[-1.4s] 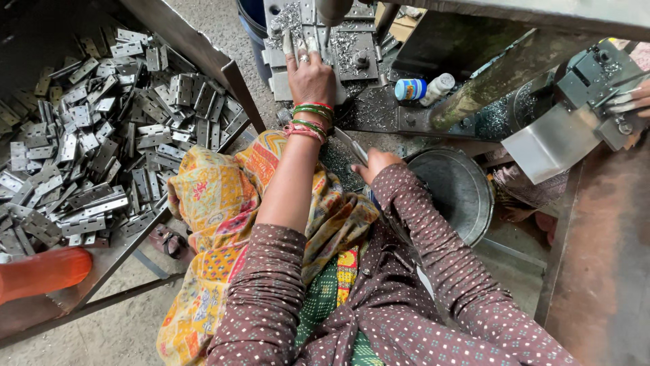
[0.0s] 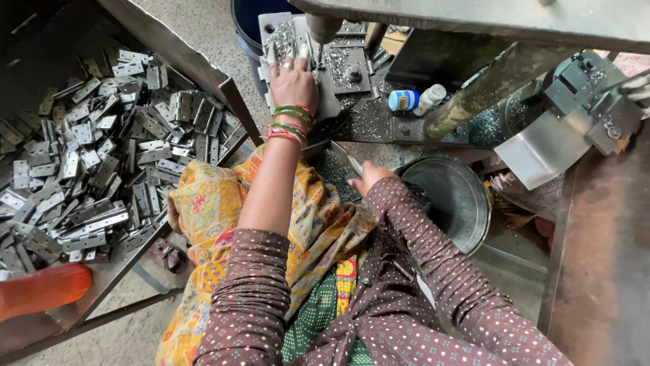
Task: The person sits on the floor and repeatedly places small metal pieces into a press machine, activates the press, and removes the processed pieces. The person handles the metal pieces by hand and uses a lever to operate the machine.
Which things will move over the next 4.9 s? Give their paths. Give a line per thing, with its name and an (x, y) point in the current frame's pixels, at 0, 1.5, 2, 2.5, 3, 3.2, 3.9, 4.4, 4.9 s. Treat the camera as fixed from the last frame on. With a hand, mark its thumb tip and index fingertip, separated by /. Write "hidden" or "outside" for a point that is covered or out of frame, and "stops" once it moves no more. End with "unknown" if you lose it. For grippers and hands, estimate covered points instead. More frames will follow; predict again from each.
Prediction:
metal press lever handle: (351, 162) (351, 157) (353, 157) (352, 175) (354, 172) (352, 161) (354, 160) (356, 171) (375, 150)
steel hinge 2: hidden (315, 81) (319, 75) (317, 66) (316, 56) (315, 54) (312, 54) (311, 47) hidden
left hand: (305, 78)/(306, 79) (310, 100)/(306, 77) (318, 97)/(315, 97) (318, 92)/(316, 91) (320, 80)/(318, 80) (317, 82)/(315, 80) (311, 87)/(313, 91) (317, 85)/(313, 86) (148, 192)/(139, 187)
right hand: (352, 184)/(367, 177) (349, 177)/(368, 168) (350, 177)/(370, 169) (352, 191)/(364, 183) (353, 188)/(365, 181) (351, 185)/(369, 173) (353, 181)/(373, 173) (357, 189)/(370, 183) (372, 171)/(393, 161)

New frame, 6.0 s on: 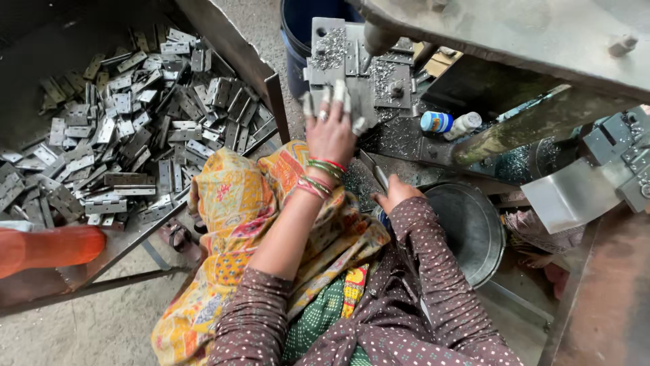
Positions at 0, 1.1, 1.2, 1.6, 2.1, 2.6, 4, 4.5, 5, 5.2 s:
metal press lever handle: (378, 174) (373, 187) (372, 186) (372, 187) (379, 173) (376, 173) (373, 188) (379, 171) (377, 176) (374, 183)
steel hinge 3: (352, 59) (359, 57) (356, 51) (355, 39) hidden hidden hidden hidden hidden hidden
steel hinge 4: hidden hidden hidden hidden (352, 117) (357, 95) (368, 128) (361, 68) stops
left hand: (351, 122)/(347, 115) (357, 92)/(355, 91) (353, 98)/(353, 98) (353, 86)/(352, 89) (360, 136)/(359, 124) (355, 107)/(356, 90) (371, 150)/(375, 134) (357, 94)/(356, 91) (355, 98)/(351, 90) (355, 99)/(351, 89)
right hand: (375, 197)/(395, 188) (371, 203)/(384, 197) (368, 201)/(383, 195) (371, 202)/(383, 198) (372, 192)/(392, 186) (370, 192)/(392, 185) (369, 203)/(382, 196) (374, 190)/(395, 184) (373, 195)/(392, 191) (371, 199)/(386, 197)

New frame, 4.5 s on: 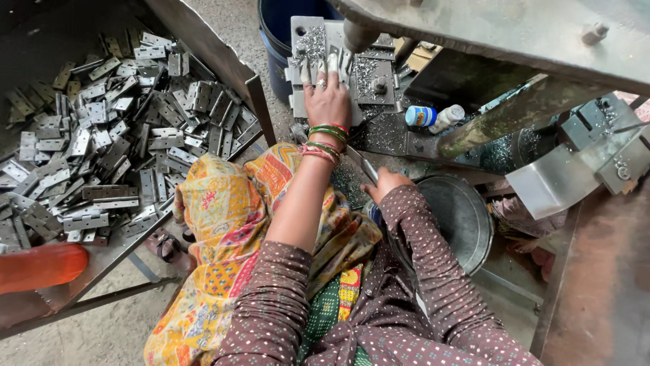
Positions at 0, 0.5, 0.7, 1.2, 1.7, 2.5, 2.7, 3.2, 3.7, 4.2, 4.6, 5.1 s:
metal press lever handle: (367, 168) (364, 173) (363, 180) (365, 179) (380, 164) (376, 170) (369, 172) (365, 166) (368, 167) (367, 167) (368, 167) (364, 180)
steel hinge 4: (342, 65) (341, 69) (340, 69) (338, 50) hidden hidden hidden hidden hidden hidden hidden hidden
steel hinge 5: hidden hidden hidden hidden hidden (177, 105) (304, 83) (336, 55) (336, 55) (336, 55) (336, 55) (336, 44)
steel hinge 6: hidden hidden hidden hidden hidden hidden hidden (339, 109) (351, 111) (345, 109) (344, 95) hidden
left hand: (340, 92)/(339, 89) (339, 96)/(333, 88) (338, 98)/(334, 88) (340, 86)/(338, 84) (221, 112)/(208, 104) (183, 127)/(166, 105) (285, 112)/(286, 91) (327, 130)/(322, 117) (345, 128)/(347, 104) (346, 125)/(345, 107) (343, 121)/(341, 118) (340, 105)/(339, 104)
right hand: (363, 187)/(383, 180) (362, 192)/(380, 188) (360, 196)/(375, 193) (362, 195)/(378, 188) (374, 182)/(390, 180) (370, 186)/(387, 180) (363, 188)/(383, 186) (359, 186)/(381, 182) (363, 185)/(384, 181) (360, 185)/(384, 179) (361, 186)/(383, 181) (361, 195)/(375, 192)

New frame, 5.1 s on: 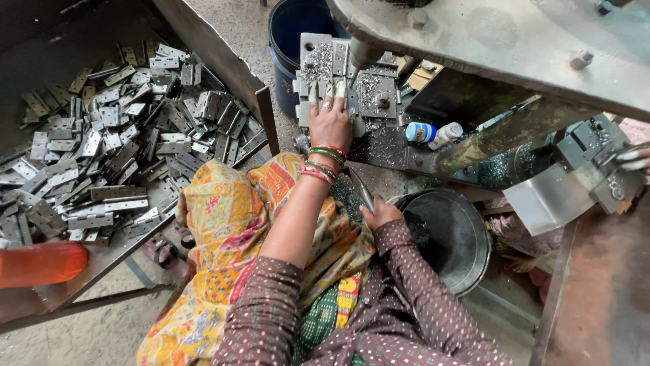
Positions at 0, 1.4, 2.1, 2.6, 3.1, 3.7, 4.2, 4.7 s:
steel hinge 5: (341, 61) (341, 48) hidden hidden hidden hidden hidden hidden
steel hinge 6: hidden hidden (358, 137) (340, 101) (347, 99) (346, 92) (347, 91) (343, 80)
left hand: (343, 119)/(342, 118) (339, 98)/(337, 101) (349, 149)/(349, 135) (335, 118)/(331, 100) (345, 122)/(343, 118) (342, 118)/(342, 116) (341, 118)/(340, 117) (343, 103)/(342, 105)

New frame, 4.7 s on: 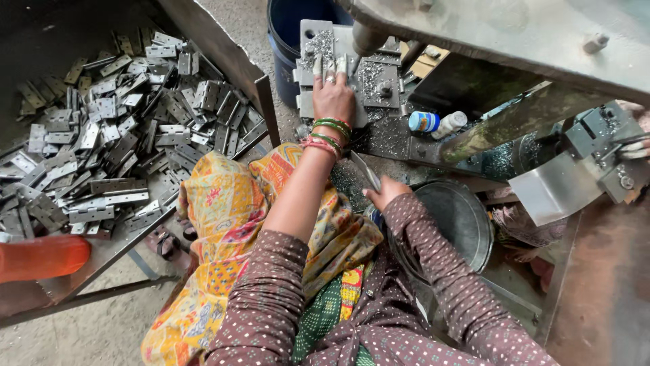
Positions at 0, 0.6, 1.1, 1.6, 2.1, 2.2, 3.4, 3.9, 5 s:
metal press lever handle: (370, 175) (364, 187) (368, 184) (379, 170) (382, 170) (382, 170) (369, 174) stops
steel hinge 7: hidden hidden hidden hidden (185, 146) (179, 150) (348, 107) (347, 110) (347, 131)
left hand: (345, 92)/(344, 94) (345, 102)/(342, 102) (347, 89)/(344, 91) (244, 122)/(245, 111) (189, 153)/(177, 135) (192, 154)/(181, 141) (344, 130)/(350, 107) (348, 118)/(351, 109) (333, 142)/(346, 130)
right hand: (365, 195)/(383, 190) (361, 200)/(373, 199) (364, 197)/(379, 192) (379, 186)/(395, 190) (384, 188)/(402, 190) (383, 188)/(400, 190) (364, 193)/(382, 188) (364, 192)/(382, 190) (369, 182)/(378, 165)

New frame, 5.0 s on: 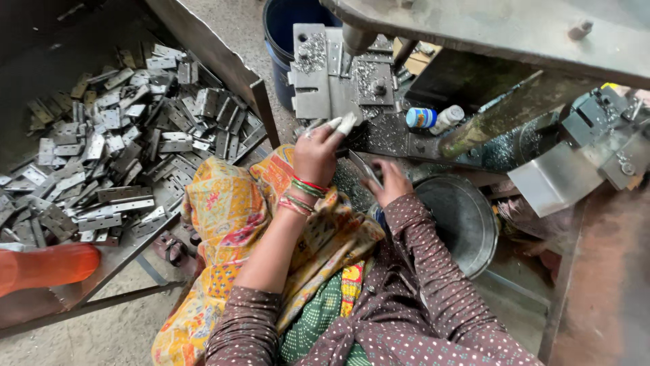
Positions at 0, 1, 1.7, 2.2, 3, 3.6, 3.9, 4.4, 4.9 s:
metal press lever handle: (368, 171) (384, 196) (369, 173) (366, 170) (366, 180) (362, 183) (366, 171) stops
steel hinge 7: (343, 130) (380, 166) (349, 114) (335, 54) (337, 45) (336, 42) (334, 36) hidden hidden
steel hinge 8: hidden hidden hidden hidden hidden hidden hidden (340, 68) (353, 107)
left hand: (330, 142)/(342, 129) (364, 179)/(366, 169) (347, 134)/(350, 116) (341, 104)/(338, 100) (343, 90)/(340, 90) (342, 99)/(338, 101) (336, 94)/(336, 98) (337, 100)/(338, 105) (344, 122)/(342, 106)
right hand: (369, 180)/(377, 164) (389, 170)/(395, 173) (376, 176)/(382, 166) (362, 192)/(382, 179) (362, 195)/(377, 186) (360, 197)/(373, 189) (364, 193)/(380, 184) (362, 193)/(380, 185) (360, 190)/(377, 180)

